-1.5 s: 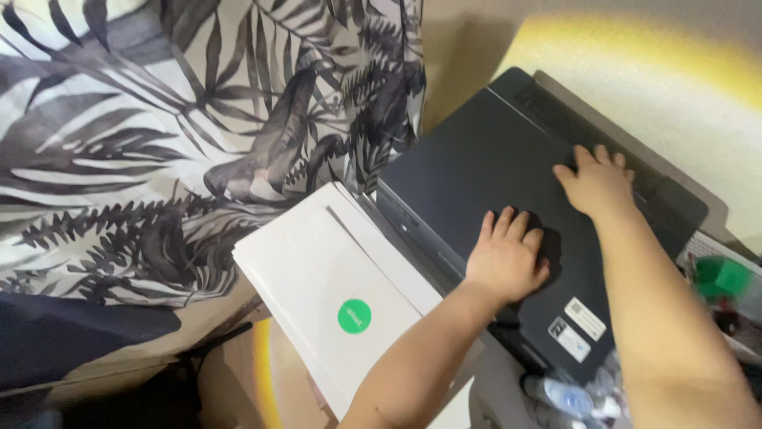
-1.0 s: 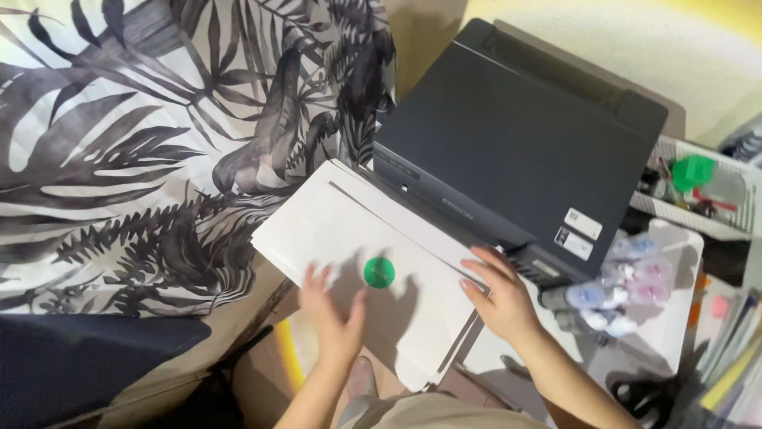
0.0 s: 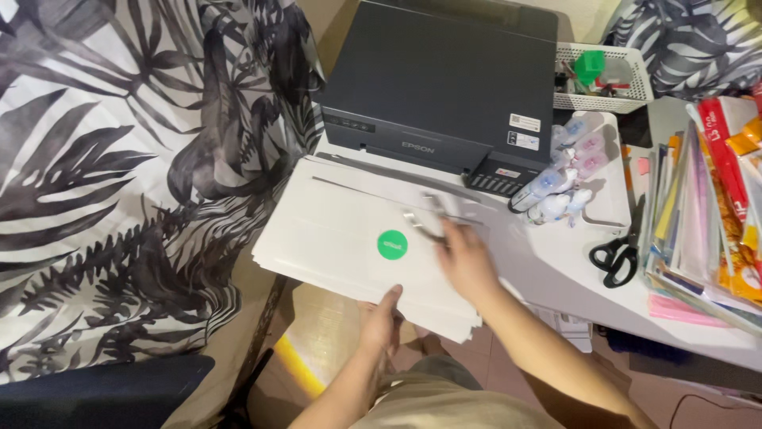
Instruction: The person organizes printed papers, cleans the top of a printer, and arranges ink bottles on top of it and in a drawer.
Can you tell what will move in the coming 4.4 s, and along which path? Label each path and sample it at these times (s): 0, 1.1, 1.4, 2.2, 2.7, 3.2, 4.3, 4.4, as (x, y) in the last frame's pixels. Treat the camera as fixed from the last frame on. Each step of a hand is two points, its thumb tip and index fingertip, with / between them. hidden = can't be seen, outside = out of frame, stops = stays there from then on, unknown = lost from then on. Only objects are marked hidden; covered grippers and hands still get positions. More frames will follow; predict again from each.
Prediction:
stack of white sheets with green logo: (381, 244) (409, 239) stops
metal hole punch: (429, 222) (415, 242) stops
pale blue clear-capped ink bottle: (538, 189) (541, 182) (557, 168) (344, 65) stops
black clear-capped ink bottle: hidden hidden hidden hidden hidden (560, 148) (374, 69) (374, 69)
left hand: (400, 294)/(380, 278) (468, 321)/(472, 305) (465, 322)/(462, 306) (394, 351)/(393, 332) (407, 321)/(409, 303) (441, 314)/(448, 302) (409, 327)/(411, 312) (417, 324)/(419, 310)
right hand: (442, 253)/(443, 224) (543, 186)/(556, 161) (564, 163)/(572, 148) (336, 48)/(339, 32) (517, 79)/(518, 62) (554, 166)/(554, 143) (427, 75)/(438, 42) (501, 79)/(506, 61)

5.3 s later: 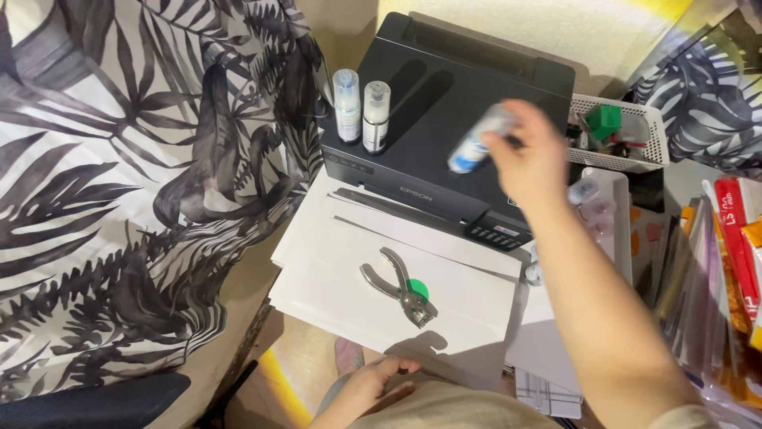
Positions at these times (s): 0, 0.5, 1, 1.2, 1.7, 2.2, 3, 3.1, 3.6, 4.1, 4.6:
pale blue clear-capped ink bottle: (346, 106) (346, 106) (346, 106) (346, 106) (346, 106) (346, 106) (346, 106) (346, 106) (346, 106) (354, 98) (371, 66)
black clear-capped ink bottle: (376, 117) (376, 117) (376, 117) (376, 117) (376, 117) (376, 117) (376, 117) (376, 117) (376, 117) (378, 118) (386, 89)
cyan clear-capped ink bottle: (480, 141) (402, 123) (415, 104) stops
light magenta clear-capped ink bottle: hidden hidden (588, 214) (590, 214) (465, 157) (438, 84) stops
light cyan clear-capped ink bottle: (581, 191) (581, 191) (581, 191) (581, 191) (581, 191) (581, 191) (612, 171) (630, 144) (481, 159) (443, 138) (421, 111)
magenta clear-capped ink bottle: hidden hidden hidden hidden (600, 212) (600, 212) (603, 197) (618, 177) (497, 187) (465, 177) (435, 153)
left hand: (412, 392)/(418, 374) (393, 391)/(397, 380) (423, 386)/(431, 380) (429, 386)/(435, 375) (422, 394)/(426, 380) (413, 400)/(415, 391) (427, 391)/(432, 381) (420, 373)/(426, 358) (397, 245)/(369, 203) (389, 166)/(334, 117) (384, 142)/(355, 104)
right hand: (487, 144)/(504, 112) (402, 138)/(428, 86) (582, 230)/(600, 215) (584, 235)/(599, 218) (481, 155)/(486, 140) (476, 139)/(491, 109) (604, 178)/(639, 157) (621, 155)/(660, 129) (486, 173)/(485, 139) (451, 164)/(444, 127) (424, 128)/(423, 90)

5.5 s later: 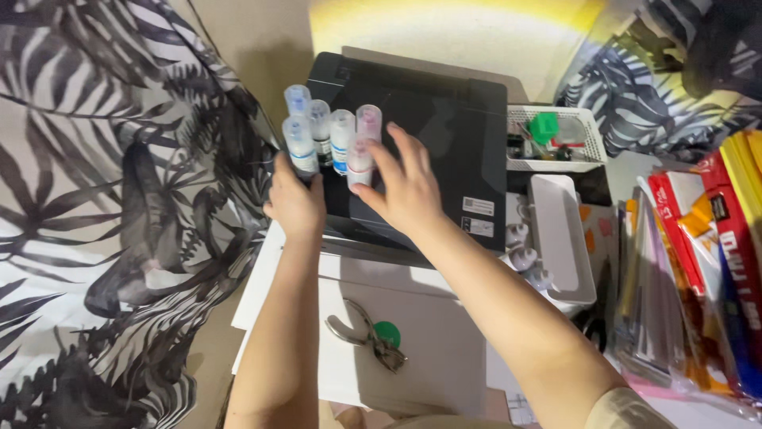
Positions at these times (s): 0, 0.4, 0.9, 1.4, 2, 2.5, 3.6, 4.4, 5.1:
white squeeze bottle of black ink: (512, 287) (512, 287) (512, 279) (520, 289) (306, 184) (296, 157) stops
white squeeze bottle of magenta ink: (516, 261) (516, 261) (519, 253) (522, 244) (514, 268) (453, 241) (314, 160) (322, 159) (322, 159)
white squeeze bottle of cyan ink: hidden hidden hidden hidden (526, 290) (482, 263) (342, 171) stops
white squeeze bottle of yellow ink: (515, 251) (515, 251) (515, 251) (515, 251) (515, 251) hidden (514, 206) (400, 195) (371, 180)
left hand: (320, 186)/(283, 162) (336, 292)/(317, 270) (515, 313)/(512, 269) (529, 316)/(518, 294) (321, 199)/(296, 178) (308, 185)/(274, 161) (378, 205)/(294, 184) (344, 397)/(362, 384) (389, 375)/(398, 373)
right hand: (354, 189)/(371, 149) (540, 264)/(558, 245) (517, 249)/(524, 232) (518, 255)/(532, 237) (518, 255)/(535, 256) (450, 221)/(471, 215) (510, 241)/(509, 231) (412, 200)/(418, 187) (389, 392)/(380, 356)

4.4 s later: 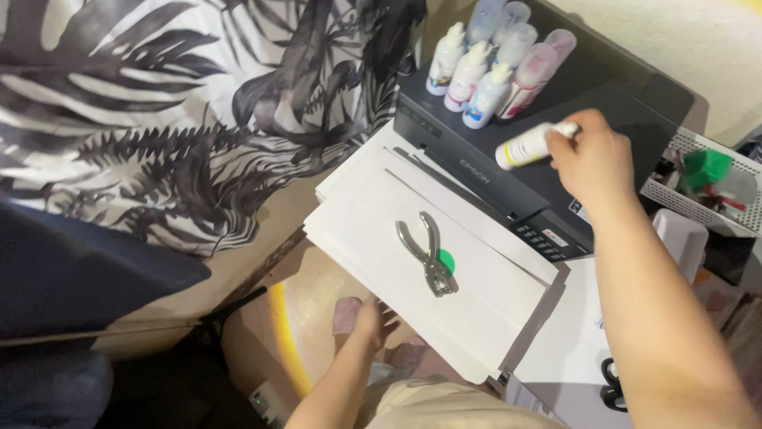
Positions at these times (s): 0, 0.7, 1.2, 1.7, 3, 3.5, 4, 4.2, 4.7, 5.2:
white squeeze bottle of yellow ink: (533, 144) (509, 121) stops
white drawer with black handle: hidden (391, 320) (384, 311) (333, 377) (323, 382) (317, 373) stops
red pliers: hidden hidden hidden (270, 338) (270, 338) (270, 338) (306, 359) (308, 398) outside outside
black tweezers: hidden hidden hidden (243, 404) (243, 404) (243, 404) (280, 402) outside outside outside
white and teal cutter: hidden hidden hidden (290, 397) (290, 397) (290, 397) (290, 397) (290, 397) (344, 360) (332, 379)
flat black file tool: hidden hidden hidden (367, 366) (367, 366) (367, 366) (367, 366) (367, 366) (372, 347) (361, 363)
left hand: (378, 297)/(396, 299) (424, 305)/(432, 308) (376, 329)/(381, 335) outside outside outside outside outside/(315, 413) outside outside
right hand: (556, 141)/(566, 135) (426, 308)/(436, 274) (432, 319)/(436, 279) (424, 361)/(432, 336) outside (303, 370)/(271, 348) (321, 394)/(312, 371) outside/(317, 408) (362, 356)/(391, 339) (377, 384)/(374, 369)

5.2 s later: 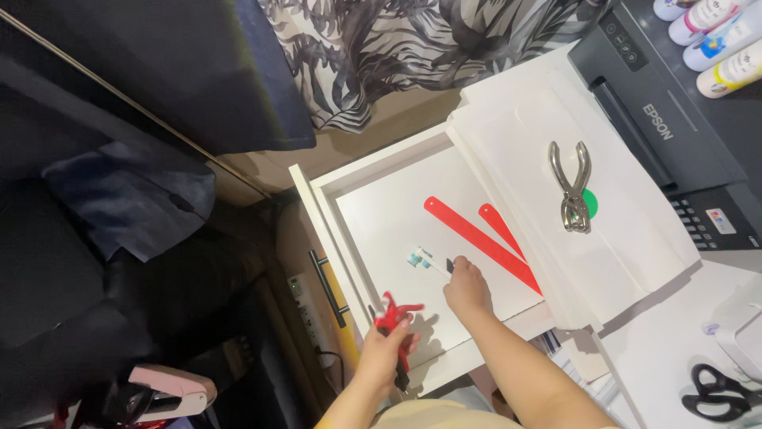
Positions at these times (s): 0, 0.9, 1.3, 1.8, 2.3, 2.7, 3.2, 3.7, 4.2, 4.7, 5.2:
red pliers: (393, 319) (407, 283) (392, 296) (384, 299) (394, 279) (450, 273) (598, 211) (657, 177) stops
black tweezers: (398, 369) (387, 294) (359, 309) (349, 315) (371, 307) hidden hidden hidden hidden hidden hidden
white and teal cutter: (433, 265) (406, 299) (382, 317) (378, 321) (401, 299) (462, 268) (620, 208) (617, 186) stops
flat black file tool: (451, 267) (426, 349) (402, 365) (402, 372) (427, 348) hidden hidden hidden hidden hidden (645, 266)
long red plastic strips: (486, 243) (486, 237) (482, 238) (448, 266) (456, 261) (489, 306) (649, 248) (638, 204) (633, 215) (632, 214) (601, 255)
short red plastic strip: hidden hidden hidden hidden hidden (492, 399) (502, 302) (508, 295) (481, 293) (477, 284) (556, 232)
left hand: (410, 324)/(411, 318) (425, 300)/(415, 298) (400, 315)/(390, 301) (394, 316)/(390, 313) (401, 295)/(403, 291) (472, 295)/(470, 284) (647, 247)/(605, 224) (472, 289)/(479, 271) (464, 304)/(475, 292) (468, 303)/(462, 305) (552, 245)/(543, 242)
right hand: (459, 291)/(458, 279) (471, 251)/(472, 239) (484, 265)/(512, 234) (463, 290)/(467, 271) (456, 284)/(448, 274) (472, 325)/(478, 297) (608, 267)/(637, 244) (611, 226)/(644, 217) (614, 245)/(654, 209) (650, 247)/(685, 214) (591, 274)/(622, 252)

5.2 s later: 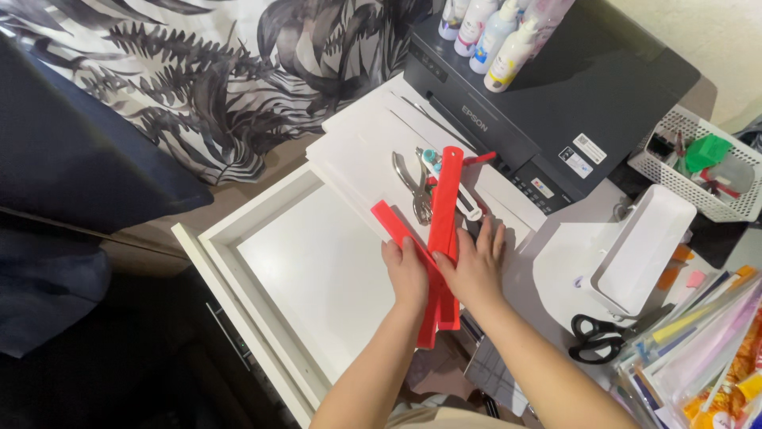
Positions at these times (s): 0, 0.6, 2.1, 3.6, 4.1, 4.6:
stack of white sheets with green logo: (417, 197) (417, 197) (426, 196) (501, 295) (507, 274) (519, 278)
long red plastic strips: (443, 244) (517, 187) (607, 258) stops
short red plastic strip: (399, 234) (396, 217) (620, 308) stops
left hand: (407, 246)/(406, 244) (397, 218)/(392, 230) (404, 214)/(363, 216) (471, 333)/(465, 313) (492, 305)/(475, 291) (489, 315)/(458, 311)
right hand: (436, 263)/(461, 237) (512, 204)/(515, 198) (443, 225)/(467, 193) (511, 320)/(521, 289) (531, 303)/(536, 275) (550, 319)/(555, 296)

